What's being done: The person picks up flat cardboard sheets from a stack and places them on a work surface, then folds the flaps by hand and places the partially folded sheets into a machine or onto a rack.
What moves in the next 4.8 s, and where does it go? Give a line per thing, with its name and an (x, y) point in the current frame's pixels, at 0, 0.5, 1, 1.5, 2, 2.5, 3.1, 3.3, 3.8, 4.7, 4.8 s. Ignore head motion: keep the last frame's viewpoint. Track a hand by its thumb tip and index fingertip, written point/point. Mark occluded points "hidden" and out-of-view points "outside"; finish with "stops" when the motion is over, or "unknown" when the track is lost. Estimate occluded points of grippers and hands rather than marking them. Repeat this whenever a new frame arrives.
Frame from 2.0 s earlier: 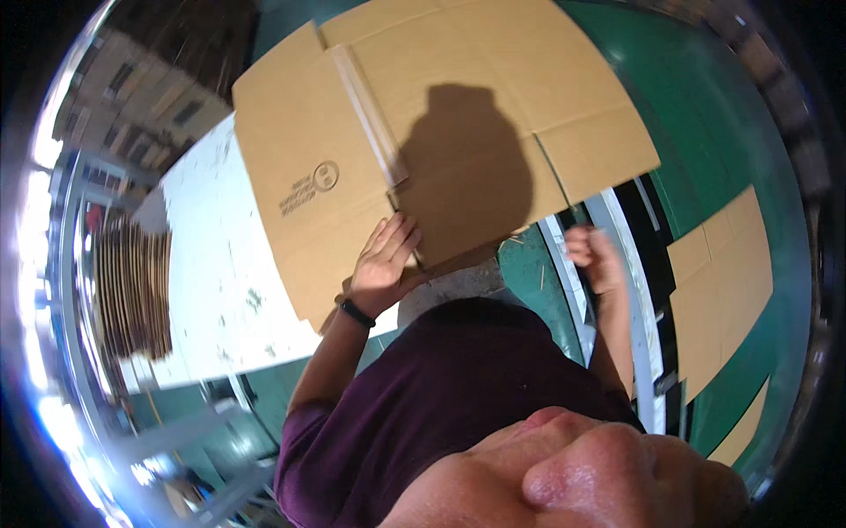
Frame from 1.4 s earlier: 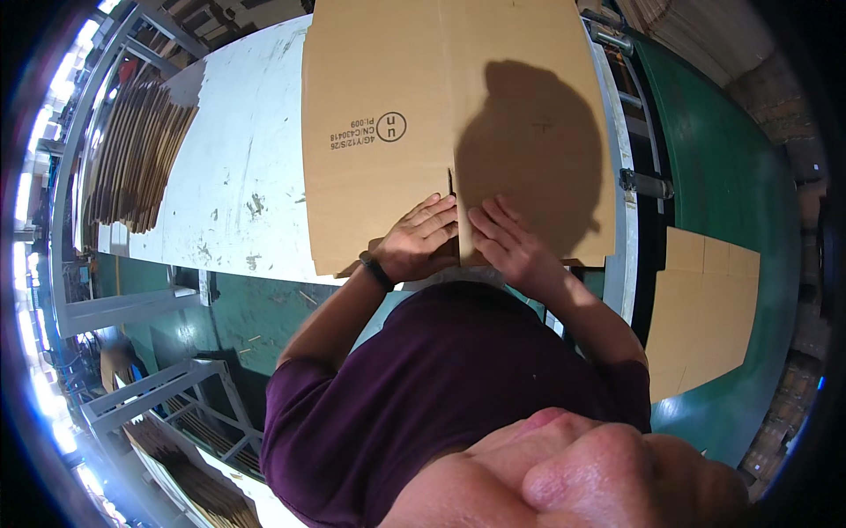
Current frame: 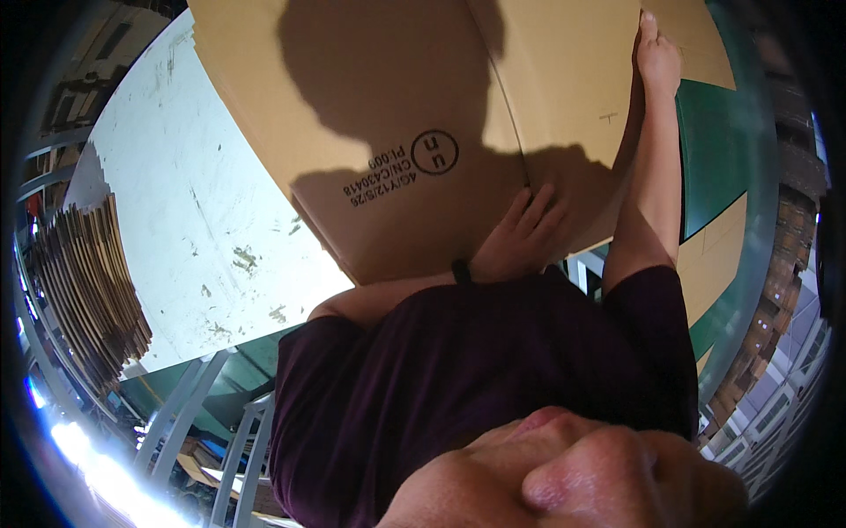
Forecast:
brown cardboard box blank: (430, 112) (409, 91) (462, 81) (438, 63) (378, 67) (435, 61) (346, 208) hidden hidden hidden hidden
brown cardboard box blank: (694, 40) (694, 40) (694, 40) (694, 40) (741, 59) (728, 74) (730, 268) (652, 214) (661, 206) (629, 311) (637, 323)
left hand: (552, 243)/(565, 215) (549, 233)/(562, 210) (537, 247)/(547, 205) (475, 272)/(480, 229) (453, 294)/(441, 248) (455, 266)/(462, 224) (515, 233)/(509, 214) (523, 276)/(519, 269) (541, 272)/(547, 248) (553, 257)/(552, 231) (556, 251)/(568, 223)
right hand: (643, 15)/(648, 34) outside outside (637, 48)/(648, 37) (659, 54)/(662, 45) (676, 84)/(665, 77) (636, 237)/(638, 210) (527, 274)/(512, 266) (571, 259)/(550, 239) (595, 226)/(581, 214) (600, 226)/(586, 213)

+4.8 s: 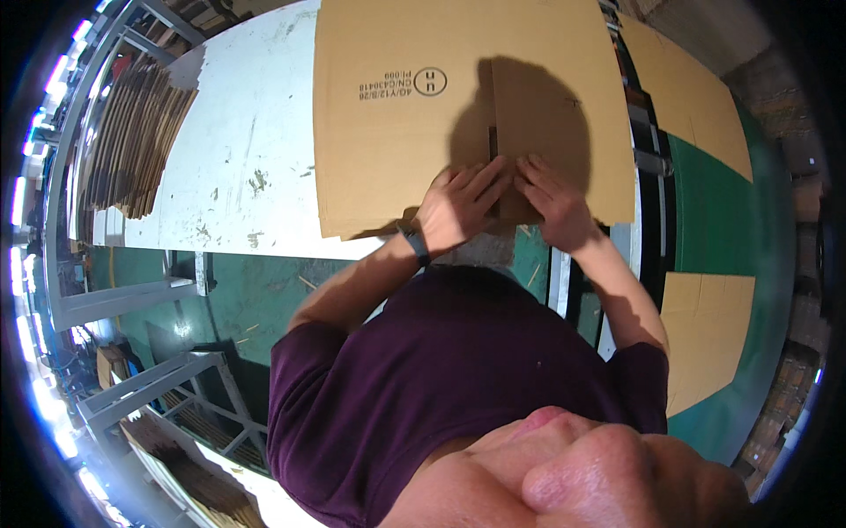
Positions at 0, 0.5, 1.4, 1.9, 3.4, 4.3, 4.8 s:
brown cardboard box blank: (473, 106) (466, 117) (448, 90) (435, 96) (398, 87) (136, 205) (111, 176)
stack of folded cardboard boxes: (532, 92) (532, 92) (532, 92) (532, 92) (408, 119) (187, 185) (149, 165)
left hand: (491, 216)/(501, 180) (490, 209)/(506, 182) (494, 217)/(509, 201) (504, 225)/(513, 211) (399, 217)/(380, 182) (128, 275)/(126, 265) (97, 235)/(97, 228)
right hand: (538, 205)/(521, 181) (626, 76)/(623, 81) (620, 28)/(621, 41) (597, 2)/(616, 18) (443, 69)/(428, 79) (192, 175)/(214, 163) (149, 156)/(170, 148)

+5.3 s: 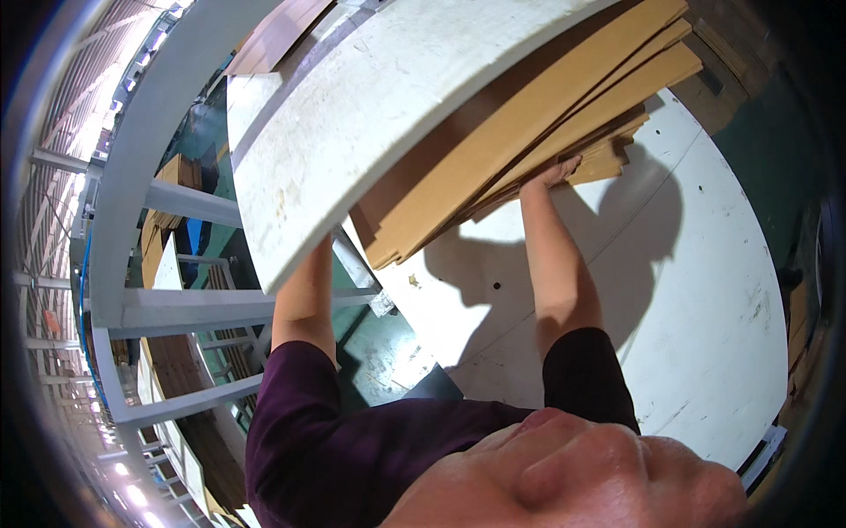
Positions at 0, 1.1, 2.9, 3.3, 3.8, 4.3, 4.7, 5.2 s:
stack of folded cardboard boxes: (535, 152) (331, 207) hidden hidden hidden hidden hidden hidden
left hand: (329, 154)/(333, 135) (379, 120)/(388, 99) (563, 486)/(570, 485) (612, 526)/(615, 526) (679, 517)/(681, 514) (720, 505)/(723, 491) (739, 499)/(740, 496) (709, 488)/(714, 480)

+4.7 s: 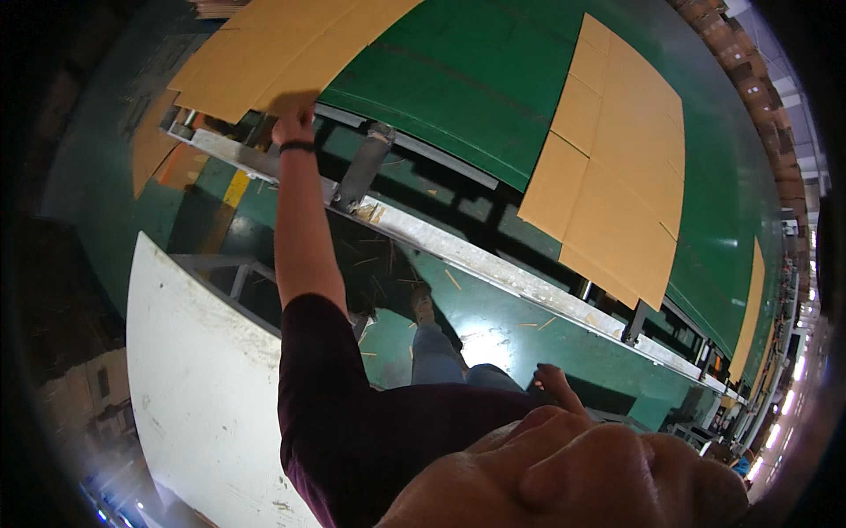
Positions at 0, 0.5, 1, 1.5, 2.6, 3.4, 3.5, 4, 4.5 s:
brown cardboard box blank: (284, 46) (266, 303) (329, 477) (302, 459) (290, 374) (284, 347) (286, 347) (281, 359) (248, 381)
left hand: (287, 105)/(287, 104) (215, 520)/(210, 512) outside (372, 432)/(358, 426) (388, 409)/(365, 391) (379, 348)/(381, 349) (387, 342)/(390, 344) (267, 393)/(250, 393) (200, 403)/(210, 406)
right hand: (533, 377)/(533, 371) (512, 280)/(490, 271) (428, 335)/(423, 320) (378, 416)/(356, 416) (325, 297)/(334, 258) (250, 228)/(268, 215) (251, 235)/(271, 219) (299, 288)/(298, 263) (296, 328)/(304, 299)

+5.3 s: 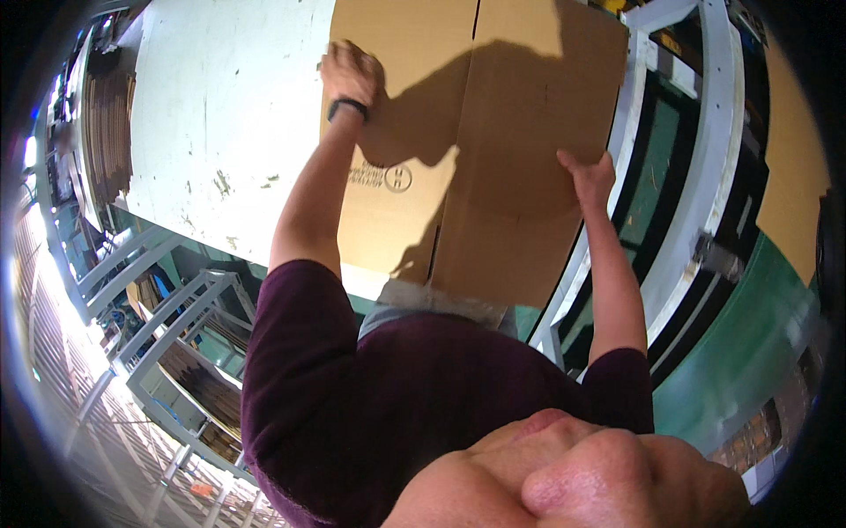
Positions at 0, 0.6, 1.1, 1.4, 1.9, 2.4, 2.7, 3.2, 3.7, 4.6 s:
brown cardboard box blank: (469, 145) (452, 169) (465, 118) (460, 110) (464, 138) hidden hidden hidden hidden hidden
brown cardboard box blank: (793, 158) (793, 158) (793, 158) (793, 205) (769, 344) (420, 272) (463, 214) (514, 173) (444, 184) (435, 203)
left hand: (368, 61)/(347, 49) (431, 268)/(445, 250) (418, 265)/(432, 248) (411, 270)/(420, 256) (425, 261)/(436, 243) (417, 282)/(424, 272) (407, 273)/(413, 261) (444, 252)/(449, 224) (447, 254)/(448, 221) (444, 255)/(447, 229)
right hand: (558, 151)/(588, 146) (562, 140)/(599, 142) (734, 196)/(762, 210) (753, 197)/(761, 197) (651, 349)/(675, 325) (382, 297)/(383, 269) (426, 258)/(432, 255) (654, 274)/(654, 276) (483, 271)/(473, 251) (462, 245)/(458, 229)

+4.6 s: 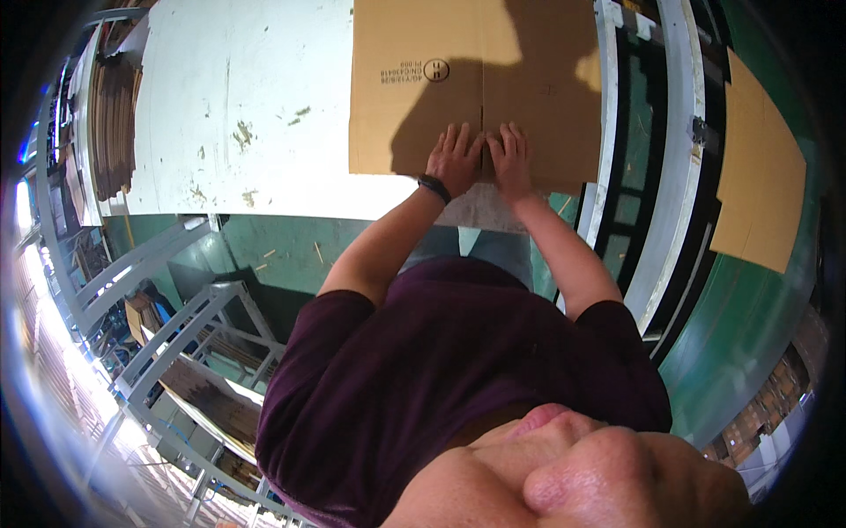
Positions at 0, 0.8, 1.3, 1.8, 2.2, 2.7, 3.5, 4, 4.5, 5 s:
brown cardboard box blank: (476, 86) (477, 40) (484, 52) (347, 145) (347, 145) (347, 145) (347, 145) hidden hidden hidden
brown cardboard box blank: (760, 165) (770, 94) (786, 97) (469, 124) (523, 68) (573, 68) (473, 84) (507, 49) (509, 43) (339, 91)
brown cardboard box blank: hidden hidden hidden (682, 467) (682, 467) (682, 467) (682, 467) (682, 467) (787, 153) (531, 75)
left hand: (478, 166)/(481, 134) (449, 185)/(455, 148) (470, 175)/(473, 141) (451, 211)/(459, 199) (491, 166)/(496, 148) (479, 169)/(476, 154) (487, 171)/(487, 142) (464, 174)/(468, 143) (466, 176)/(471, 144) (474, 196)/(482, 172)
right hand: (495, 151)/(490, 133) (719, 102)/(729, 98) (702, 166)/(709, 135) (468, 173)/(458, 142) (532, 155)/(543, 152) (689, 159)/(696, 163) (507, 160)/(496, 142) (651, 168)/(688, 157) (723, 175)/(725, 160) (484, 167)/(481, 141)

